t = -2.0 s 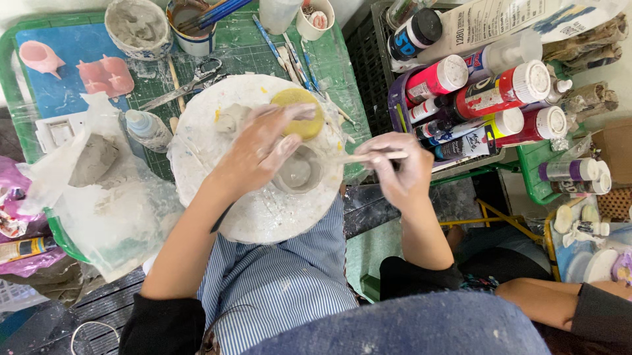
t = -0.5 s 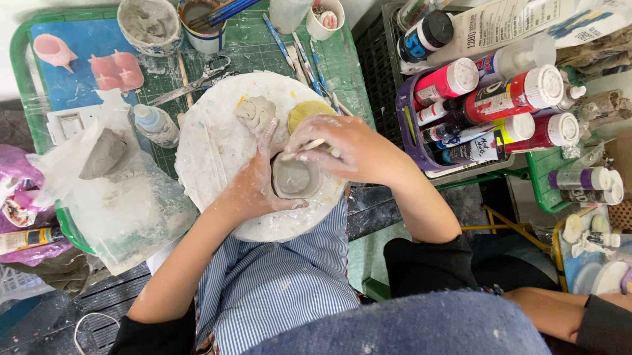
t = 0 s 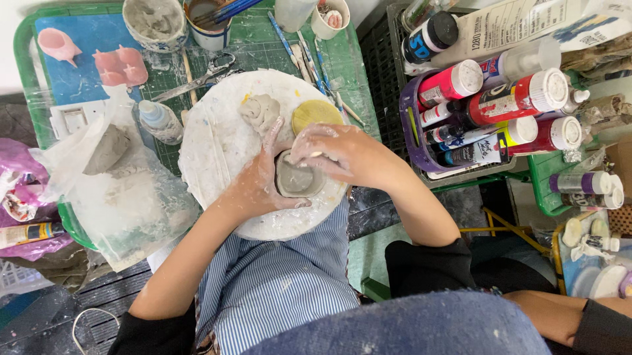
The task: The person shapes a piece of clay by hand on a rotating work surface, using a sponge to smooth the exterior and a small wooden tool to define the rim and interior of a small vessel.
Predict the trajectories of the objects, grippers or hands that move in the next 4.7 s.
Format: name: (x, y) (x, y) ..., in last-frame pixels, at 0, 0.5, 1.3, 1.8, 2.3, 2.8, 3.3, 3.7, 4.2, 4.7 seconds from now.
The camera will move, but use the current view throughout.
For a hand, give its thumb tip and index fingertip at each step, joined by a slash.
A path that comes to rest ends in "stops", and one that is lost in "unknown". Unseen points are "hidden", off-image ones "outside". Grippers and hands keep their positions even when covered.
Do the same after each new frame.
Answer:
wooden modeling tool: (304, 157) (306, 156) (353, 156) (344, 155) (331, 141) (320, 139) (341, 167) (334, 190) (374, 132) outside
small gray clay vessel: (298, 175) (298, 175) (298, 174) (299, 176) (297, 175) (298, 175) (300, 175) (300, 175) (296, 174) (274, 181)
round yellow sponge: (316, 118) (316, 118) (316, 118) (317, 127) (317, 121) (316, 120) (319, 127) (319, 127) (319, 127) (321, 169)
small gray clay lump: (260, 112) (260, 112) (260, 112) (260, 112) (260, 112) (260, 112) (260, 112) (260, 112) (260, 112) (278, 123)
left hand: (306, 206)/(276, 119) (306, 206)/(276, 120) (308, 205)/(278, 119) (317, 165)/(320, 153) (286, 124)/(315, 113) (266, 122)/(304, 112) (267, 125)/(310, 116) (270, 127)/(311, 117) (289, 208)/(259, 152) (261, 212)/(230, 162)
right hand: (307, 166)/(296, 159) (307, 161)/(302, 150) (353, 142)/(349, 127) (344, 151)/(338, 134) (336, 143)/(331, 127) (322, 135)/(320, 124) (340, 173)/(344, 158) (325, 199)/(332, 187) (391, 120)/(393, 114) outside

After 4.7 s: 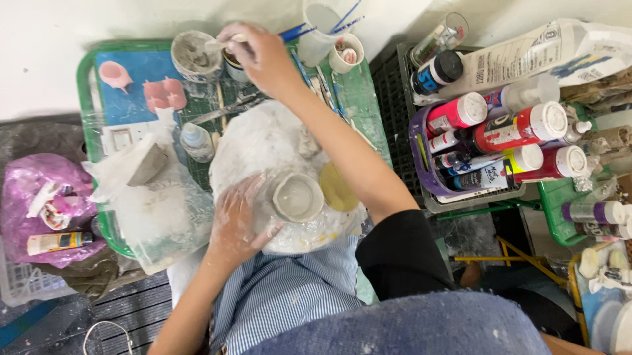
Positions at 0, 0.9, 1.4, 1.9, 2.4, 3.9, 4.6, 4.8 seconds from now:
wooden modeling tool: (225, 43) (270, 55) (341, 174) (306, 165) (305, 167) (289, 136) (280, 125) (278, 126)
small gray clay vessel: (295, 196) (291, 194) (282, 189) (280, 189) (279, 187) (271, 168) stops
round yellow sponge: (339, 186) (338, 203) (326, 216) (321, 217) (321, 217) (278, 222) (272, 221) (272, 221)
small gray clay lump: (309, 141) (325, 150) (332, 161) hidden hidden (320, 187) (319, 192) (319, 192)
left hand: (282, 224)/(259, 177) (299, 234)/(255, 181) (292, 224)/(263, 148) (289, 219)/(265, 150) (288, 215)/(262, 149) (275, 207)/(234, 154) (275, 199)/(244, 149) (276, 199)/(246, 150)
right hand: (233, 44)/(226, 38) (321, 49)/(306, 45) (353, 173)/(356, 156) (308, 166)/(303, 150) (305, 169)/(299, 152) (287, 135)/(282, 125) (272, 124)/(268, 116) (271, 122)/(269, 114)

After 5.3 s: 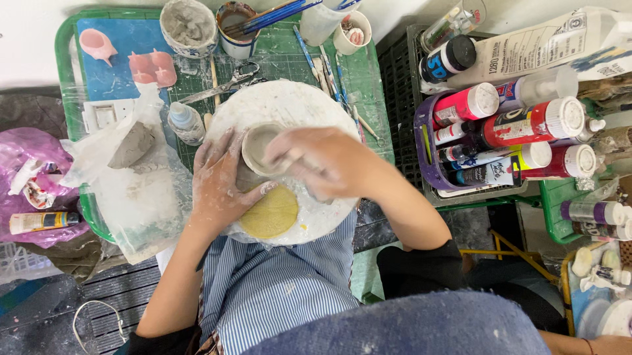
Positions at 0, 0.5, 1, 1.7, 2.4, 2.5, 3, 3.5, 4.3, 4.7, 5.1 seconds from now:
wooden modeling tool: (286, 161) (323, 132) (354, 145) (310, 157) (351, 139) (349, 135) (327, 152) (336, 159) (331, 161) stops
blue-handled paintbrush: (340, 78) (340, 78) (340, 78) (340, 78) (340, 78) (340, 78) (340, 78) (340, 78) (340, 78) (350, 67) (330, 130)
small gray clay vessel: (267, 149) (267, 153) (268, 160) (270, 163) (273, 146) (274, 145) (289, 137) (294, 136) stops
round yellow sponge: (269, 211) (269, 211) (289, 215) (292, 215) (262, 208) (255, 203) (240, 162) stops
small gray clay lump: (320, 190) (320, 190) (329, 166) (327, 168) (320, 188) (317, 193) (293, 204) (287, 204) stops
left hand: (269, 189)/(242, 135) (259, 187)/(256, 122) (247, 190)/(238, 122) (262, 195)/(247, 126) (246, 186)/(224, 145) (259, 194)/(232, 148) (283, 177)/(260, 114) (279, 174)/(264, 99) (258, 158)/(238, 121) (257, 155)/(240, 120) (281, 152)/(279, 131)
right hand: (286, 167)/(277, 158) (335, 118)/(332, 120) (388, 132)/(381, 130) (337, 145)/(337, 136) (381, 138)/(366, 132) (385, 135)/(367, 129) (343, 165)/(333, 163) (347, 180)/(346, 176) (328, 87)/(335, 82) (362, 35)/(358, 32) (362, 94)/(368, 96)

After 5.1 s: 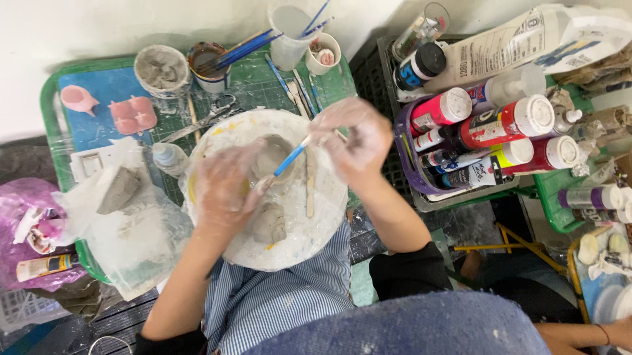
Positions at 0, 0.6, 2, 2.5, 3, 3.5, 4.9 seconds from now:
blue-handled paintbrush: (291, 158) (236, 139) (184, 73) (221, 76) (313, 167) (296, 173) (298, 153)
left hand: (260, 178)/(255, 158) (236, 175)/(257, 170) (239, 190)/(224, 167) (239, 188)/(226, 165) (277, 200)/(240, 149) (273, 195)/(247, 140) (274, 190)/(250, 137)
right hand: (325, 117)/(330, 118) (237, 162)/(218, 153) (193, 76)/(196, 65) (245, 80)/(241, 73) (330, 175)/(330, 166) (310, 185)/(308, 173) (313, 166)/(308, 154)

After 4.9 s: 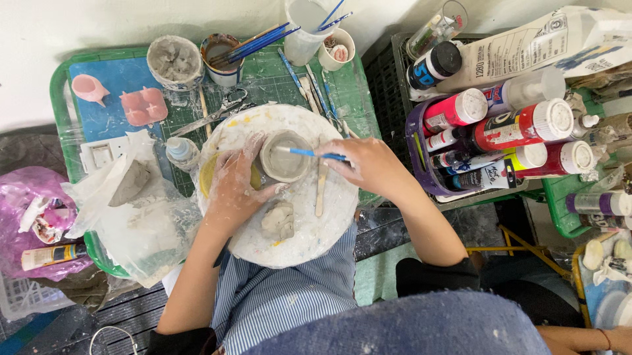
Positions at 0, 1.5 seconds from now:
blue-handled paintbrush: (311, 154) (314, 174)
right hand: (325, 166)/(320, 154) (329, 181)/(322, 172)

